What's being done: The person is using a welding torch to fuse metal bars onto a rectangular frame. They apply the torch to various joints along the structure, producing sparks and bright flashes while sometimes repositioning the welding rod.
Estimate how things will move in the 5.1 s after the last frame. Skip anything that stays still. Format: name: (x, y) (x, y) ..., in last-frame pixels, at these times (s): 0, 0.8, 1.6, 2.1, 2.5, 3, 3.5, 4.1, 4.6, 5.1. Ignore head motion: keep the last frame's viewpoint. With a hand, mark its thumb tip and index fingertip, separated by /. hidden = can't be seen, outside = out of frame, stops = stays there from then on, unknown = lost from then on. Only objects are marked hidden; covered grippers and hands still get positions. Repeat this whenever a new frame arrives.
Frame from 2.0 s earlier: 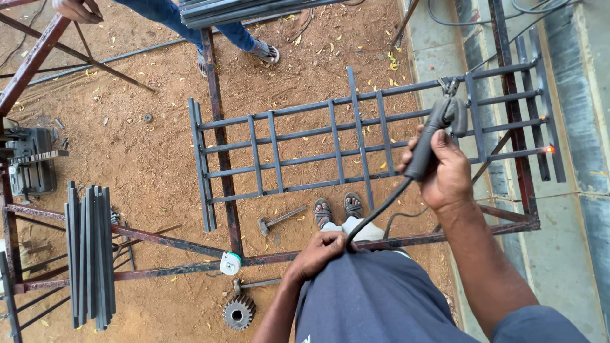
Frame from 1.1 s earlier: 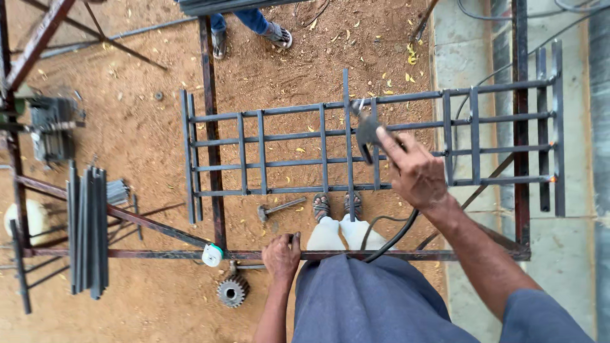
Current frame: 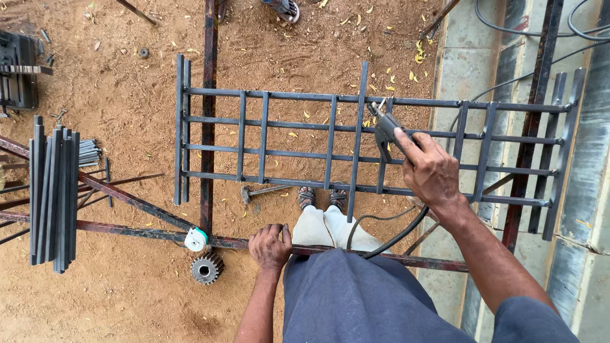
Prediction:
black welding electrode holder: (387, 131) (388, 130) (387, 154) (389, 154) (390, 154) (389, 156) (390, 157) (412, 161) (379, 191) (370, 186)
short welding electrode stub: (381, 104) (381, 105) (378, 130) (378, 132) (381, 132) hidden hidden (397, 125) (388, 158) (379, 155)
left hand: (285, 228)/(280, 228) (284, 228)/(279, 227) (284, 225)/(280, 225) (284, 223)/(280, 225) (284, 222)/(279, 224) (283, 222)/(278, 223) (281, 220)/(277, 222) (277, 217)/(272, 217) (279, 216)/(269, 221) (275, 216)/(265, 221)
right hand: (409, 159)/(397, 130) (409, 161)/(398, 132) (415, 179)/(397, 156) (415, 177)/(398, 157) (415, 178)/(398, 157) (416, 180)/(397, 157) (415, 181)/(396, 158) (407, 185)/(420, 159) (365, 207)/(393, 193) (358, 202)/(384, 188)

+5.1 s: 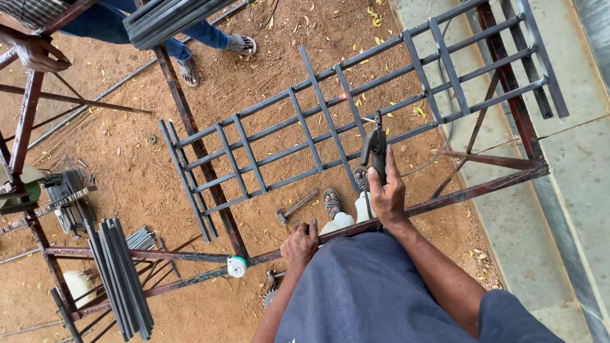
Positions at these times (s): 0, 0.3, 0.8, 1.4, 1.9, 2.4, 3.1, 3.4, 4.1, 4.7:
black welding electrode holder: (376, 151) (376, 152) (374, 149) (371, 149) (376, 146) (392, 173) (417, 165) (418, 167) stops
short welding electrode stub: (369, 120) (371, 122) hidden hidden hidden (378, 146) hidden hidden hidden (402, 143)
left hand: (313, 221)/(308, 230) (314, 222)/(308, 230) (312, 222)/(306, 229) (314, 221)/(308, 228) (317, 219)/(312, 226) (336, 213)/(328, 220) (343, 213)/(335, 220) stops
right hand: (372, 170)/(391, 146) (371, 173)/(391, 148) (370, 173)/(389, 147) (372, 174)/(387, 146) (375, 170)/(391, 142) (410, 188)/(413, 167) (442, 183)/(434, 162) (443, 185)/(437, 164) stops

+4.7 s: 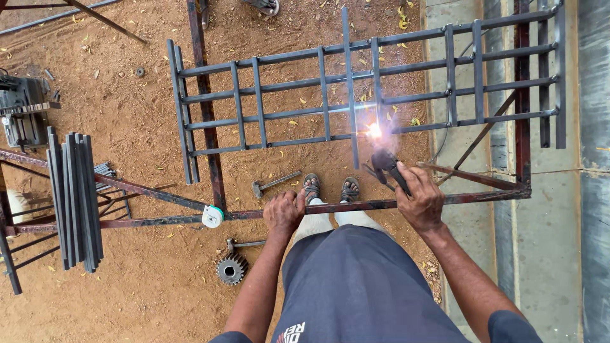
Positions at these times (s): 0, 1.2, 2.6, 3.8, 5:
black welding electrode holder: (384, 163) (388, 165) (364, 171) (362, 161) (363, 158)
short welding electrode stub: (371, 136) (380, 134) (352, 143) (359, 132) (358, 131)
left hand: (303, 192)/(294, 197) (304, 191)/(295, 195) (316, 192)/(309, 200) stops
right hand: (400, 185)/(400, 163) (397, 187)/(406, 167) (374, 191)/(379, 168) (366, 190)/(376, 167) (367, 186)/(377, 165)

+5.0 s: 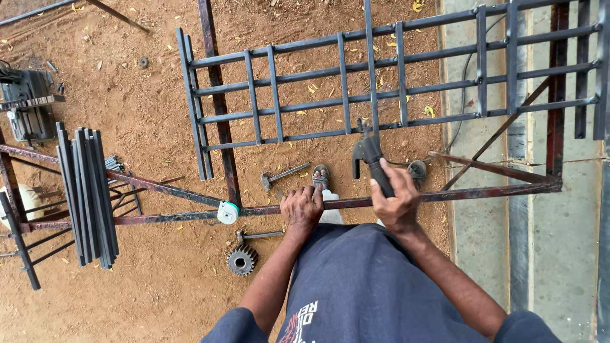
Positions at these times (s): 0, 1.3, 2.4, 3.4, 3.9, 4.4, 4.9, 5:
black welding electrode holder: (370, 152) (373, 156) (387, 157) (471, 174) (465, 162) (487, 195) (468, 186) (460, 189)
long welding electrode rod: hidden hidden hidden hidden outside outside (399, 136) (372, 161)
left hand: (319, 189)/(313, 192) (320, 187)/(314, 191) (323, 184)/(318, 187) (304, 177)/(304, 175) (315, 130)/(312, 124) outside (362, 142)/(350, 141) (353, 164)/(343, 162)
right hand: (374, 181)/(385, 160) (376, 182)/(385, 161) (392, 184)/(409, 160) (444, 205)/(501, 172) (470, 186)/(485, 169) (471, 214)/(479, 181) (460, 207)/(457, 172) (457, 209)/(450, 173)

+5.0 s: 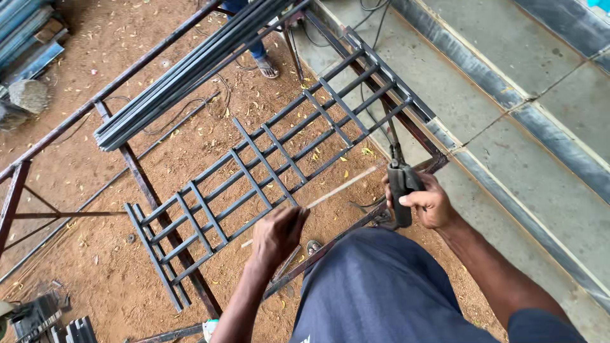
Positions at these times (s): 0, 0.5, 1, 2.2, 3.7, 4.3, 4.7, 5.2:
black welding electrode holder: (401, 187) (401, 198) (393, 187) (425, 209) (397, 207) (397, 211) stops
long welding electrode rod: (315, 203) (316, 203) (304, 196) (354, 145) (334, 164) (336, 171) stops
left hand: (307, 213)/(302, 216) (310, 211)/(302, 217) (299, 201)/(289, 205) (260, 202)/(236, 188) (266, 218)/(273, 220) stops
right hand: (409, 203)/(388, 180) (408, 211)/(386, 191) (396, 208)/(386, 193) (403, 227)/(421, 189) (381, 234)/(399, 184) (381, 238)/(398, 190) stops

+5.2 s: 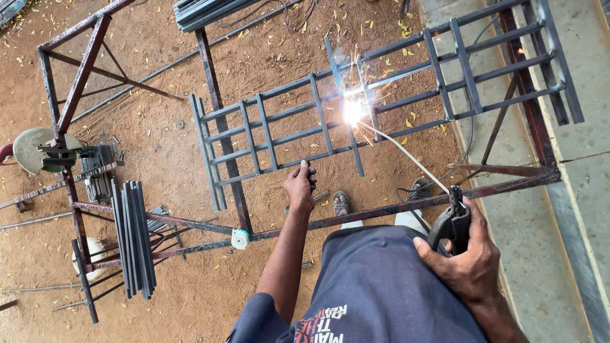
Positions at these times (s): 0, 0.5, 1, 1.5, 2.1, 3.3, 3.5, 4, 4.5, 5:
black welding electrode holder: (453, 222) (453, 223) (463, 224) (404, 255) (387, 248) (388, 246) (390, 245) (390, 246) (386, 244) (389, 215)
long welding electrode rod: (402, 149) (404, 150) (414, 154) (385, 148) (374, 155) (372, 156) (375, 156) (375, 158) (367, 159) (368, 107)
left hand: (304, 161)/(309, 164) (306, 162)/(310, 164) (311, 160)/(316, 165) (357, 208)/(367, 208) (369, 254)/(380, 245) (379, 251)/(389, 247) (380, 250)/(390, 248) (381, 249)/(390, 246) (377, 247)/(387, 245) (364, 222)/(381, 215)
right hand: (418, 244)/(469, 198) (420, 244)/(470, 202) (424, 246)/(478, 205) (366, 262)/(417, 242) (364, 259)/(391, 235) (363, 257)/(385, 230) (366, 257)/(388, 231) (365, 258)/(387, 232) (359, 255)/(378, 228) (363, 221)/(403, 192)

